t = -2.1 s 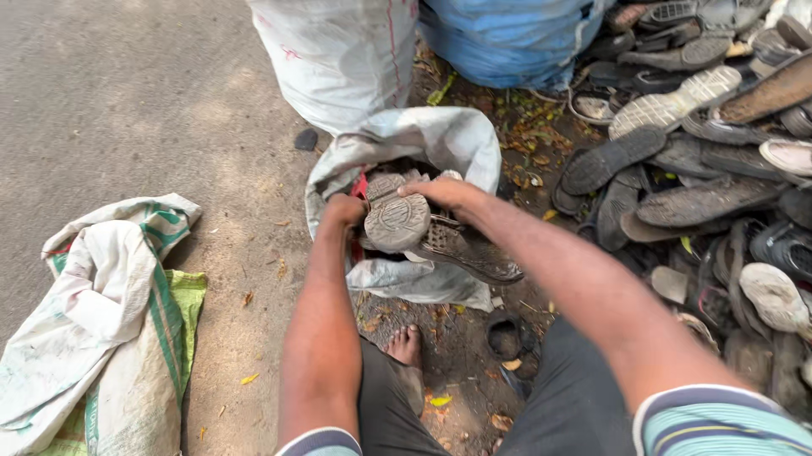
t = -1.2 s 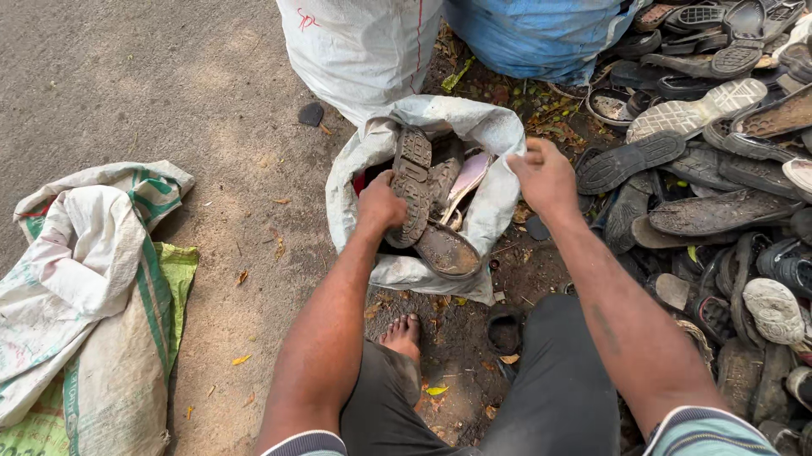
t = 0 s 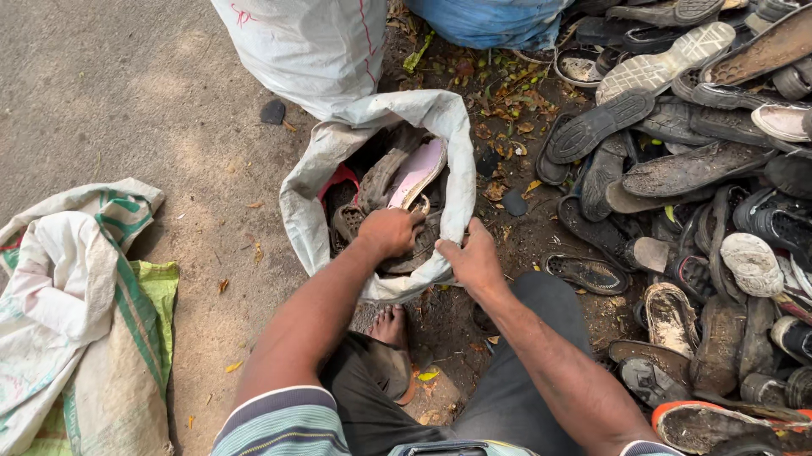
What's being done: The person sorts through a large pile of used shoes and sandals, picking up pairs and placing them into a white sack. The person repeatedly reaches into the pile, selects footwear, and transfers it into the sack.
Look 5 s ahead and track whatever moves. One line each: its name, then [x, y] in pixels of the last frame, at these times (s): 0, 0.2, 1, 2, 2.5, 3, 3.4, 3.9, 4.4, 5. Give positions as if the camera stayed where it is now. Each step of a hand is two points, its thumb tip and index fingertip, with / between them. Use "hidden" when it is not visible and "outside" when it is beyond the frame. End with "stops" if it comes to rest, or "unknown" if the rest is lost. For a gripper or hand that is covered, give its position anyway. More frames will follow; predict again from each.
open white woven sack: [378, 193] [365, 201] [374, 215] [376, 211] [375, 226] [357, 219] [310, 243] [361, 195] stops
dark brown rimmed sole: [409, 247] [396, 252] [352, 277] [329, 258] [385, 279] [330, 278] stops
small white sole: [752, 263] [752, 263] [752, 263] [752, 263] [752, 263] [752, 263] [752, 263] [754, 230] [712, 415] [711, 429]
orange-edged sole: [723, 428] [723, 428] [723, 428] [723, 428] [723, 428] [723, 428] [723, 428] [723, 428] [723, 428] [756, 390]
left hand: [418, 230]/[421, 217] [388, 205]/[367, 188] [376, 307]/[385, 307] [397, 304]/[393, 304] [395, 317]/[392, 317] [367, 312]/[361, 307] [329, 296]/[326, 296] [467, 305]/[464, 295] [642, 353]/[621, 331] [633, 375]/[630, 358]
right hand: [440, 241]/[450, 224] [449, 225]/[463, 196] [357, 299]/[349, 273] [349, 273]/[360, 250] [379, 288]/[387, 277] [339, 283]/[329, 241] [616, 258]/[628, 249] [649, 233]/[677, 225] [642, 413]/[666, 428] [659, 420]/[680, 424]

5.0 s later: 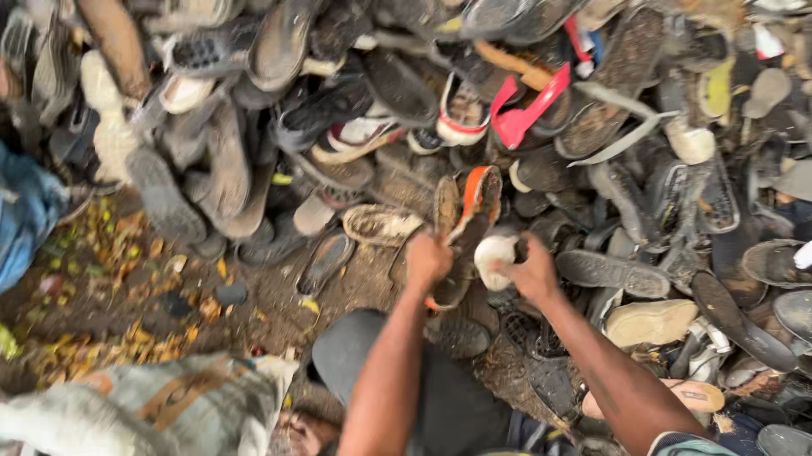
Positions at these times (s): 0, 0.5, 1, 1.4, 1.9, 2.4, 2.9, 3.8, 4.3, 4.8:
open white woven sack: [152, 408] [152, 408] [152, 408] [152, 408] [152, 408] [152, 408] [152, 408] [174, 446] [179, 446] [173, 455]
small white sole: [496, 260] [437, 225] [437, 241] [441, 235] [359, 312] outside outside stops
orange-edged sole: [467, 234] [373, 177] [390, 190] [382, 185] [235, 298] outside outside outside stops
tan sole: [445, 209] [337, 186] [352, 199] [357, 199] [189, 354] outside outside outside outside outside
bunch of black soles: hidden [416, 263] [420, 278] [423, 267] [377, 300] outside outside stops
left hand: [450, 245]/[438, 233] [379, 205]/[370, 213] [396, 216]/[373, 219] [394, 221]/[373, 228] [283, 334]/[251, 342] outside outside outside outside outside
right hand: [492, 252]/[507, 229] [449, 232]/[468, 252] [467, 219]/[468, 233] [452, 217]/[460, 223] [379, 265]/[395, 245] outside outside outside outside outside

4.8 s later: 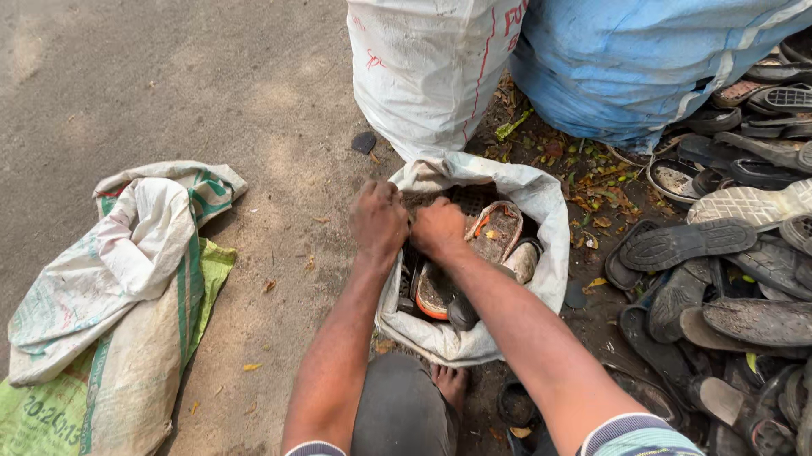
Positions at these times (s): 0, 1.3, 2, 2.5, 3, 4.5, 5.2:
open white woven sack: [472, 257] [480, 233] [480, 245] [447, 249] [431, 227] [463, 248] [438, 225]
orange-edged sole: [472, 253] [475, 207] [467, 217] [472, 192] [516, 200] stops
tan sole: [425, 200] [446, 186] stops
left hand: [394, 190]/[391, 190] [395, 201]/[385, 204] [404, 205]/[392, 204] [384, 215]/[379, 212] [439, 196]/[413, 165] [413, 186]/[402, 182] [473, 251]/[459, 205]
right hand: [412, 220]/[420, 213] [448, 244]/[450, 195] [436, 260]/[421, 247] [431, 216]/[436, 219] [689, 268]/[710, 278] [415, 270]/[445, 261] [518, 275]/[534, 257]

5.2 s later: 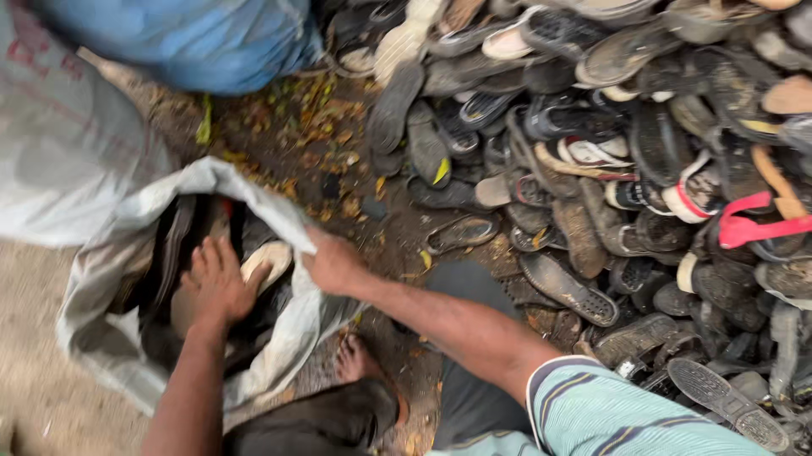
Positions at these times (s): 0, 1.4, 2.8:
open white woven sack: [203, 289] [278, 235] [278, 235]
muddy brown sole: [577, 234] [563, 232] [418, 195]
dark sole with pale rim: [567, 289] hidden [529, 262]
left hand: [267, 266]/[220, 240] [554, 231]/[534, 226] [383, 218]/[386, 210]
right hand: [303, 261]/[308, 228] [549, 245]/[541, 229] [527, 282]/[524, 275]

